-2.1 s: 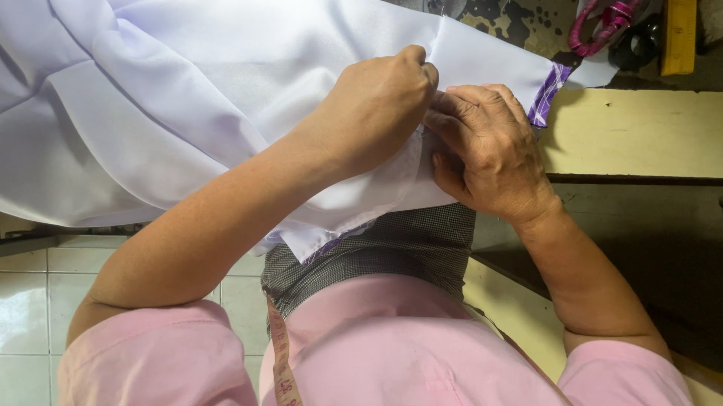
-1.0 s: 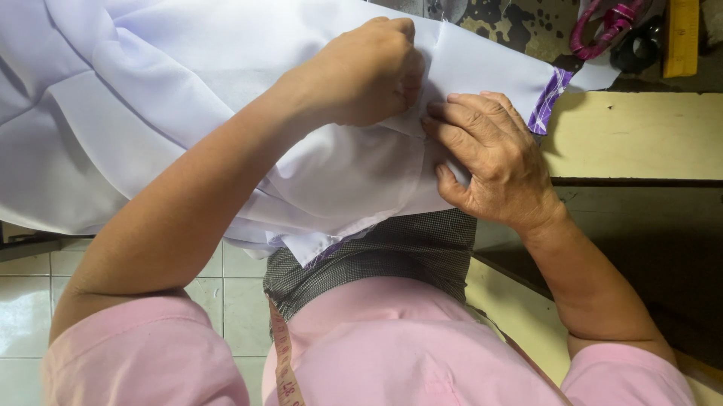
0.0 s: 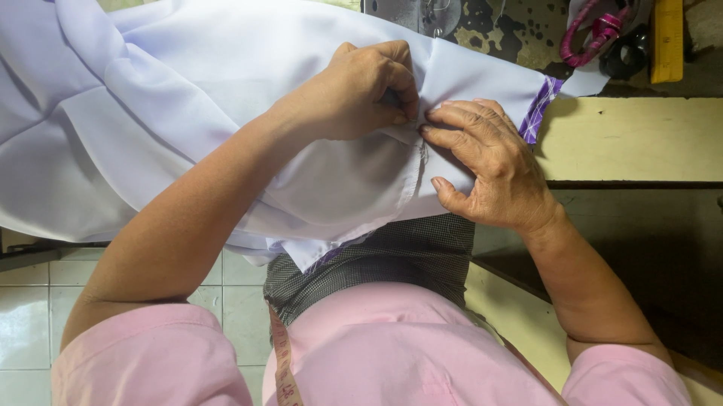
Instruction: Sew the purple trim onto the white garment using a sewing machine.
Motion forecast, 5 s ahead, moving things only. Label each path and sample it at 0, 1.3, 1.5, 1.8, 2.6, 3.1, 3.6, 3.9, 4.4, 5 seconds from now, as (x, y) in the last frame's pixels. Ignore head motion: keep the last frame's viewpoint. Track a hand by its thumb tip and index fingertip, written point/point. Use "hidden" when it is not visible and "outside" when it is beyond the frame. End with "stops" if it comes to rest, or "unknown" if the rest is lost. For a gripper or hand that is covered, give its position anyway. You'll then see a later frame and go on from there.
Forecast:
white garment with purple trim: (232, 118) (232, 126) (232, 127) (236, 130) (239, 127) (240, 130) (250, 134) (253, 131) (273, 138) (267, 146)
left hand: (402, 120)/(409, 119) (399, 122)/(407, 117) (401, 127)/(408, 124) (415, 119)/(390, 117) (411, 124)/(416, 126) (405, 118)/(414, 96) (427, 159)/(427, 146) (411, 146)/(420, 127) (458, 116)/(474, 89) (446, 120)/(448, 83)
right hand: (440, 173)/(428, 132) (435, 176)/(427, 137) (435, 175)/(429, 139) (451, 134)/(441, 118) (442, 130)/(432, 120) (438, 128)/(427, 117) (452, 69)/(460, 54) (449, 39)/(455, 30) (553, 110)/(551, 59) (568, 79)/(550, 69)

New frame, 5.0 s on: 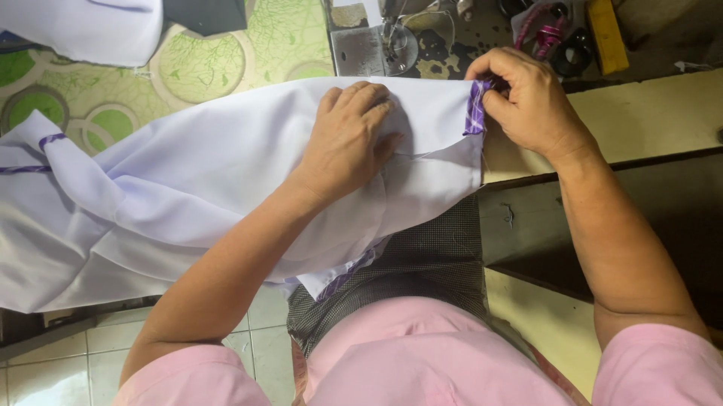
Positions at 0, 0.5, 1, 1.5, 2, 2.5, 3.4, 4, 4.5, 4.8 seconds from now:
left hand: (396, 140)/(391, 109) (397, 149)/(395, 113) (396, 149)/(388, 125) (398, 141)/(397, 110) (399, 143)/(400, 110) (404, 134)/(395, 111) (403, 131)/(395, 104) (405, 127)/(394, 94) (394, 132)/(392, 128) (444, 117)/(424, 135)
right hand: (491, 88)/(473, 83) (481, 105)/(468, 89) (470, 97)/(469, 88) (487, 72)/(475, 62) (462, 86)/(482, 76) (477, 72)/(480, 51) (479, 74)/(457, 61) (475, 70)/(456, 58) (478, 75)/(468, 49) (467, 67)/(468, 53)

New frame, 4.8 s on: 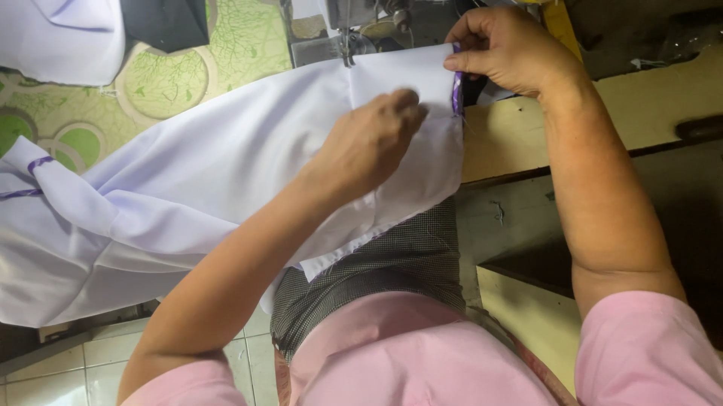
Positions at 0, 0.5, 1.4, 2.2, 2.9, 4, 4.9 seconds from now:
white garment with purple trim: (232, 192) (236, 173) (251, 170) (257, 168) (265, 165) (278, 160) (274, 161)
left hand: (425, 113)/(407, 132) (443, 80)/(448, 47) (455, 64)/(449, 21) (453, 97)/(460, 93) (453, 103)/(461, 98) (454, 111)/(466, 105) (460, 114)/(472, 104)
right hand: (447, 64)/(448, 51) (455, 74)/(463, 27) (467, 82)/(466, 78) (468, 90)/(464, 76) (471, 91)/(466, 88) (478, 94)/(470, 62) (481, 114)/(475, 97)

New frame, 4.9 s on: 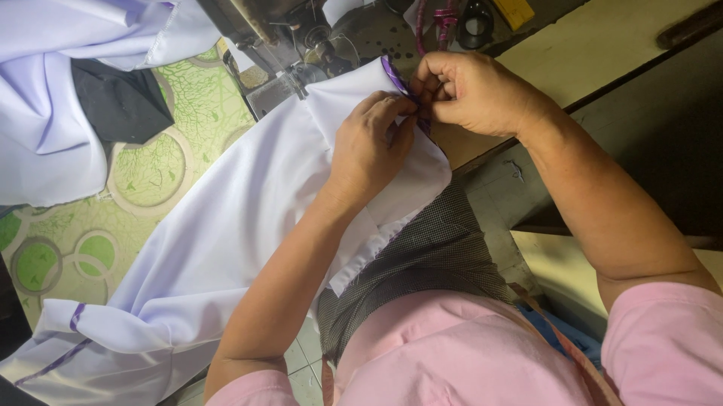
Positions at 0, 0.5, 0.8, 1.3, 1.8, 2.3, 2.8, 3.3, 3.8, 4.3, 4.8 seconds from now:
white garment with purple trim: (246, 228) (247, 227) (246, 224) (248, 223) (249, 224) (240, 221) (239, 241) (237, 241) (246, 243) (250, 250) (256, 249)
left hand: (407, 122)/(415, 108) (389, 126)/(413, 109) (379, 96)/(376, 62) (387, 92)/(393, 71) (379, 91)/(392, 73) (384, 68)/(382, 62) (365, 112)/(381, 98) (346, 114)/(350, 99) (358, 101)/(356, 110) (333, 173)/(336, 170) (361, 118)/(358, 116)
right hand: (430, 113)/(417, 100) (418, 117)/(416, 101) (417, 114)/(417, 99) (417, 114)/(409, 88) (425, 112)/(402, 93) (422, 119)/(419, 97) (424, 104)/(422, 83) (419, 101)/(415, 74) (414, 98)/(403, 71) (435, 96)/(431, 83) (431, 107)/(421, 82)

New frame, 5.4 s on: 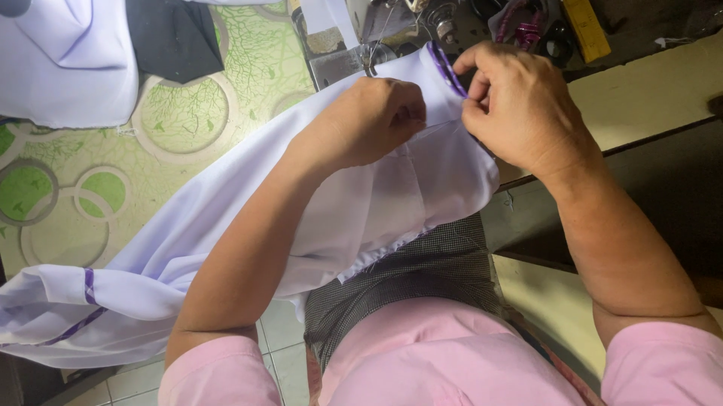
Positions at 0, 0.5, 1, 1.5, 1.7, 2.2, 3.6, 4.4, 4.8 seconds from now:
white garment with purple trim: (277, 209) (278, 207) (281, 208) (280, 209) (278, 208) (270, 206) (277, 206) (302, 195) (307, 189)
left hand: (414, 121)/(415, 125) (432, 120)/(446, 122) (438, 112)/(451, 110) (442, 111)/(446, 116) (452, 110)/(433, 116) (432, 108)/(422, 112) (398, 120)/(392, 121) (396, 136)/(393, 141) (390, 135)/(394, 136)
right hand: (480, 100)/(459, 76) (457, 104)/(459, 83) (461, 102)/(461, 85) (462, 106)/(460, 90) (457, 113)/(453, 91) (457, 156)/(476, 100) (441, 74)/(422, 38) (420, 110)/(396, 93) (403, 92)/(405, 80)

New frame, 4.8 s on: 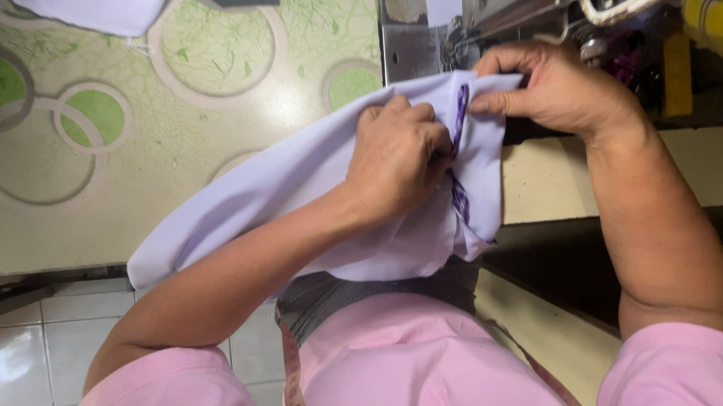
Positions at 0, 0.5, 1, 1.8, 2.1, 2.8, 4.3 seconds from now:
white garment with purple trim: (333, 186) (332, 182) (334, 186) (334, 185) (335, 182) (338, 184) (355, 203)
left hand: (444, 154)/(447, 156) (448, 151)/(435, 149) (447, 147)/(436, 148) (442, 132)/(427, 144) (448, 128)/(427, 137) (457, 129)/(434, 146) (424, 179)/(448, 163)
right hand: (471, 109)/(479, 98) (465, 158)/(484, 158) (470, 142)/(462, 132) (469, 159)/(466, 152) (447, 156)/(467, 154) (469, 151)/(467, 152) (469, 169)/(467, 175)

